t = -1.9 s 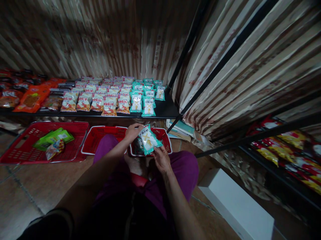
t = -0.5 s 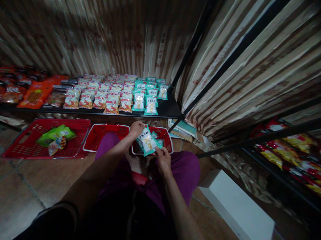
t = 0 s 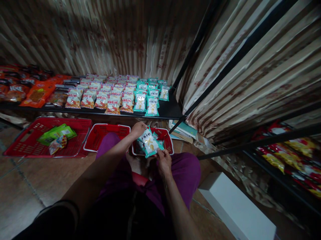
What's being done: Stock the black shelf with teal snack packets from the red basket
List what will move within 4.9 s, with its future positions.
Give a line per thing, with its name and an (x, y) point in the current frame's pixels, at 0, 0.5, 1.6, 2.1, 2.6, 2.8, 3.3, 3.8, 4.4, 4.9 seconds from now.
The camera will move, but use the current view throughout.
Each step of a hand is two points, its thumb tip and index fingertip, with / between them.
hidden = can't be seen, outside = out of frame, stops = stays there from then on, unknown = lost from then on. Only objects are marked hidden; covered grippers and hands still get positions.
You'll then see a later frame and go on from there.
teal snack packet: (149, 143) (150, 142) (154, 138) (153, 137) (152, 138) (154, 139) (152, 140) (153, 143) (149, 138) (149, 138)
left hand: (145, 127)/(146, 128) (147, 126)/(149, 128) (153, 127)/(154, 129) (148, 126)/(149, 128) (147, 126)/(147, 128) (149, 128)/(149, 127) (152, 129)/(150, 128) (154, 132)/(155, 130) (149, 126)/(149, 128) (148, 126)/(147, 127)
right hand: (158, 149)/(160, 153) (160, 149)/(159, 147) (155, 150)/(154, 142) (160, 148)/(162, 143) (156, 147)/(159, 150) (158, 148)/(160, 151) (166, 147)/(167, 144) (162, 132)/(162, 133) (158, 140)/(157, 139) (156, 146)/(158, 143)

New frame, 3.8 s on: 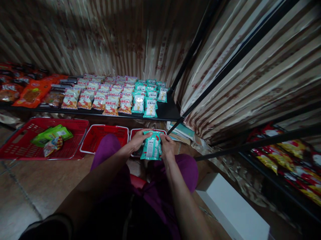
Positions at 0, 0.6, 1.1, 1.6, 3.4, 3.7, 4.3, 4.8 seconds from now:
teal snack packet: (151, 145) (147, 140) (147, 140) (147, 139) (144, 138) (154, 137) (157, 134) (159, 135)
left hand: (153, 134)/(153, 132) (148, 128)/(147, 130) (146, 127)/(145, 129) (145, 127)/(143, 130) (145, 130)/(143, 133) (151, 130)/(150, 131) (154, 134)/(153, 131) (157, 134)/(155, 133)
right hand: (161, 134)/(160, 135) (157, 142)/(156, 141) (155, 148)/(156, 144) (151, 148)/(155, 149) (144, 147)/(146, 133) (152, 142)/(155, 133) (159, 136)/(158, 134) (163, 133)/(161, 133)

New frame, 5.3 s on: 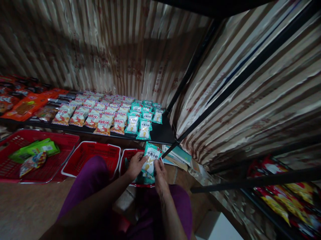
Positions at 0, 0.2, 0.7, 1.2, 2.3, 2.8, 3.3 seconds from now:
teal snack packet: (151, 159) (154, 154) (162, 140) (165, 127) (161, 119) stops
left hand: (149, 156)/(146, 155) (152, 152)/(149, 149) (160, 139)/(158, 137) (161, 127)/(160, 125) (162, 120)/(157, 116) (160, 123)/(157, 118) (161, 128)/(158, 119)
right hand: (155, 160)/(154, 157) (157, 158)/(158, 155) (164, 143)/(164, 141) (166, 129)/(167, 129) (163, 122)/(163, 121) (163, 121)/(164, 120) (168, 111)/(164, 113)

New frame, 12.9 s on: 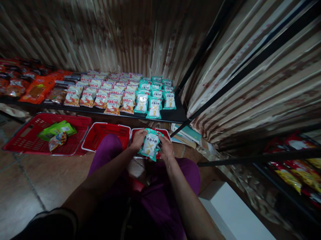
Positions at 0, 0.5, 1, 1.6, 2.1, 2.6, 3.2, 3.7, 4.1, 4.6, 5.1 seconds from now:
teal snack packet: (150, 145) (151, 146) (153, 145) (153, 145) (149, 134) (150, 138) (148, 139) (154, 137) (154, 137) (151, 137) (151, 139)
left hand: (149, 131)/(148, 134) (149, 131)/(148, 134) (150, 134)/(150, 136) (154, 143)/(152, 141) (148, 132)/(147, 132) (147, 127)/(147, 130) (143, 123)/(143, 127) (151, 139)/(150, 136) (151, 146)/(149, 137) (148, 147)/(147, 138) (147, 132)/(146, 124)
right hand: (158, 135)/(159, 135) (158, 134)/(159, 135) (160, 134)/(161, 135) (162, 131)/(161, 133) (151, 145)/(152, 146) (147, 149)/(150, 149) (146, 151)/(149, 152) (150, 148)/(154, 149) (151, 147)/(154, 148) (158, 146)/(158, 144) (155, 148)/(156, 144)

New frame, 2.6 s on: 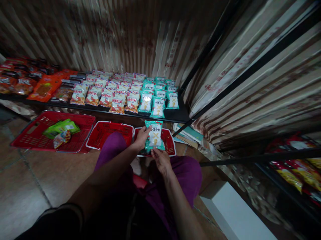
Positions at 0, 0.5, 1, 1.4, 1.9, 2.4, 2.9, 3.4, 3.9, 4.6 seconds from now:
left hand: (152, 126)/(152, 129) (148, 122)/(147, 126) (156, 137)/(154, 134) (156, 144)/(154, 136) (153, 145)/(151, 136) (152, 131)/(151, 123) (156, 125)/(157, 127) (154, 128)/(155, 124) (160, 140)/(157, 133) (154, 143)/(154, 136)
right hand: (152, 147)/(155, 148) (151, 149)/(154, 150) (155, 146)/(158, 147) (156, 146)/(158, 146) (162, 144)/(162, 143) (160, 146)/(160, 143) (159, 148)/(159, 146) (161, 148)/(161, 146) (159, 147)/(160, 142) (167, 143)/(166, 139)

